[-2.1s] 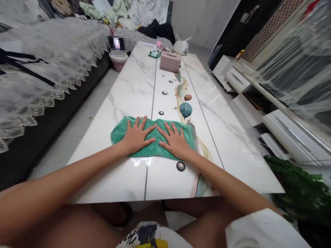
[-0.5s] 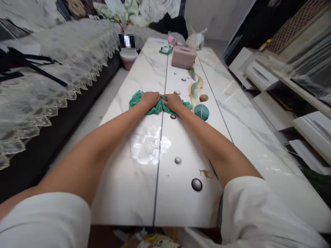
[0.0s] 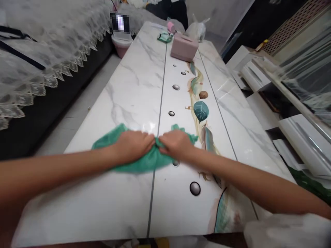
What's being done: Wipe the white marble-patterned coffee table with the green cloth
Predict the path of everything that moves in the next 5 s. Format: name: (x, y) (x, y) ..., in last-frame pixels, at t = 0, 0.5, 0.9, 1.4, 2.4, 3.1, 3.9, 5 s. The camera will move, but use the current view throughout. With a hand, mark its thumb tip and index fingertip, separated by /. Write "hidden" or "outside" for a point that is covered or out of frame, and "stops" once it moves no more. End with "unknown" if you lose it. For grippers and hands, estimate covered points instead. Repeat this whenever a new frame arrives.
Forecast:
green cloth: (149, 152) (172, 116) (193, 193) (196, 120) (194, 135) (206, 144) (258, 47) (172, 140)
left hand: (152, 140)/(146, 143) (176, 113)/(171, 113) (199, 188)/(192, 185) (212, 100)/(206, 99) (211, 115)/(203, 113) (204, 139)/(195, 131) outside (137, 138)/(133, 125)
right hand: (157, 144)/(162, 142) (177, 116)/(179, 119) (205, 193)/(208, 198) (212, 101)/(212, 101) (214, 116)/(213, 119) (221, 143)/(221, 145) outside (217, 153)/(219, 141)

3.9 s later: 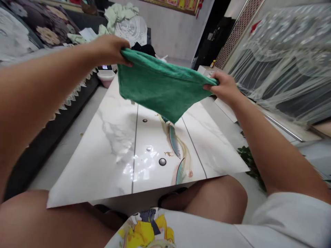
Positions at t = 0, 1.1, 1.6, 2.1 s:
green cloth: (164, 84) (145, 136) (144, 134) (168, 133)
left hand: (133, 58)/(124, 55) (121, 138)/(118, 132) (105, 136)/(107, 140) (181, 131)/(182, 133)
right hand: (204, 81)/(208, 85) (176, 139)/(177, 132) (175, 147)/(174, 149) (192, 139)/(189, 139)

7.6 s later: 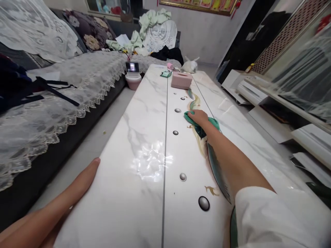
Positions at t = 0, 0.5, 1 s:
green cloth: (202, 123) (252, 214) (212, 139)
right hand: (188, 114)/(191, 116) (225, 202)/(225, 201) (197, 130)/(199, 134)

